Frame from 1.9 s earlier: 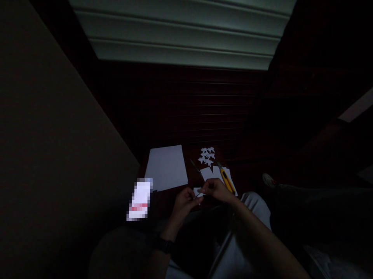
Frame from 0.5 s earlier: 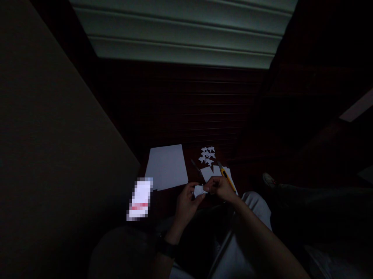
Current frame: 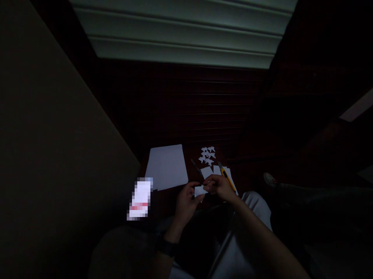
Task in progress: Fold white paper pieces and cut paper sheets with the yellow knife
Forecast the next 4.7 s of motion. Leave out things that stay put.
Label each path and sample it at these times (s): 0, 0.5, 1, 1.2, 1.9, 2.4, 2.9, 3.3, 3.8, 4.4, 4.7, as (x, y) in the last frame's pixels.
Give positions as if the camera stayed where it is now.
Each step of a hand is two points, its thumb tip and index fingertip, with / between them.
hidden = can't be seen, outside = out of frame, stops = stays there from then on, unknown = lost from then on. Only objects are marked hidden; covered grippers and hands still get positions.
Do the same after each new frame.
left hand: (203, 195)/(199, 184) (203, 194)/(198, 185) (202, 192)/(198, 183) (203, 194)/(199, 185) (204, 196)/(199, 190) (203, 197)/(198, 190) (202, 195)/(198, 187) (202, 195)/(197, 186) (202, 195)/(196, 185) (194, 189)/(189, 183) (192, 189)/(187, 183)

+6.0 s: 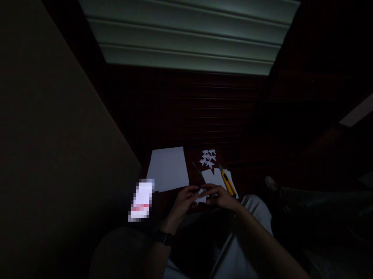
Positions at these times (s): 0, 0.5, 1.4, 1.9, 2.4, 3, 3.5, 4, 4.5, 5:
small folded white paper piece: (201, 196) (203, 197) (200, 191) (198, 189) (196, 187) (195, 186) (194, 187) (196, 189) stops
right hand: (207, 204)/(202, 195) (208, 205)/(203, 199) (203, 191)/(203, 193) (201, 187)/(202, 190) (201, 186)/(201, 187) (202, 184)/(201, 183) (201, 184)/(198, 184) (199, 188)/(197, 189) (203, 196)/(200, 197) (204, 189)/(201, 187)

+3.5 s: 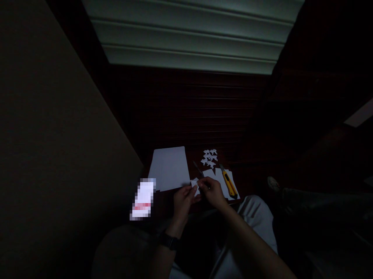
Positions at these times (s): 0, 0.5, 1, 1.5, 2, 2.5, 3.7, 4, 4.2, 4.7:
left hand: (197, 188)/(196, 187) (196, 187)/(197, 187) (199, 190)/(200, 191) (200, 190)/(200, 188) (203, 193)/(200, 188) (200, 191)/(198, 187) (200, 190)/(199, 189) (200, 189)/(198, 190) (200, 189)/(197, 190) (197, 186)/(198, 188)
right hand: (202, 184)/(199, 183) (200, 188)/(198, 188) (204, 195)/(200, 196) (205, 189)/(202, 187) (199, 185)/(201, 184) (202, 182)/(201, 183) (201, 183)/(199, 184) (202, 183)/(199, 184) (202, 183)/(199, 183) (201, 183)/(203, 179)

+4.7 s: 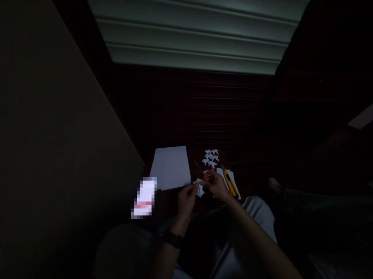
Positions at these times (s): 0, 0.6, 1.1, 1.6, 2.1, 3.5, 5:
small folded white paper piece: (199, 188) (199, 185) (199, 186) (199, 189) (203, 190) (204, 194) (193, 195)
left hand: (198, 185)/(199, 188) (197, 186)/(200, 188) (201, 188)/(201, 193) (200, 190)/(201, 193) (204, 193)/(205, 193) (202, 194)/(201, 191) (190, 189)/(192, 189)
right hand: (202, 182)/(205, 179) (200, 193)/(202, 181) (201, 197)/(202, 182) (204, 188)/(205, 179) (205, 187)/(208, 180) (203, 191)/(205, 186) (197, 193)/(193, 191)

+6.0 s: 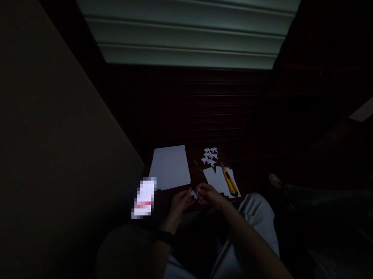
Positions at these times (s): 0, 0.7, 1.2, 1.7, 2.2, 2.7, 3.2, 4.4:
right hand: (198, 188)/(197, 190) (193, 192)/(194, 190) (196, 196)/(194, 196) (198, 197)/(196, 200) (198, 197)/(195, 198) (200, 197)/(195, 199) (196, 196)/(195, 193) (194, 197)/(194, 195)

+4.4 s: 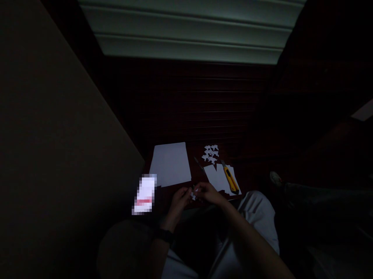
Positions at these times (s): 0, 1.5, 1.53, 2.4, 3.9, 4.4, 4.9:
left hand: (192, 190)/(193, 192) (193, 192)/(194, 194) (193, 192)/(194, 194) (194, 192)/(193, 196) (194, 192)/(193, 191) (194, 191)/(189, 185) (196, 194)/(192, 189)

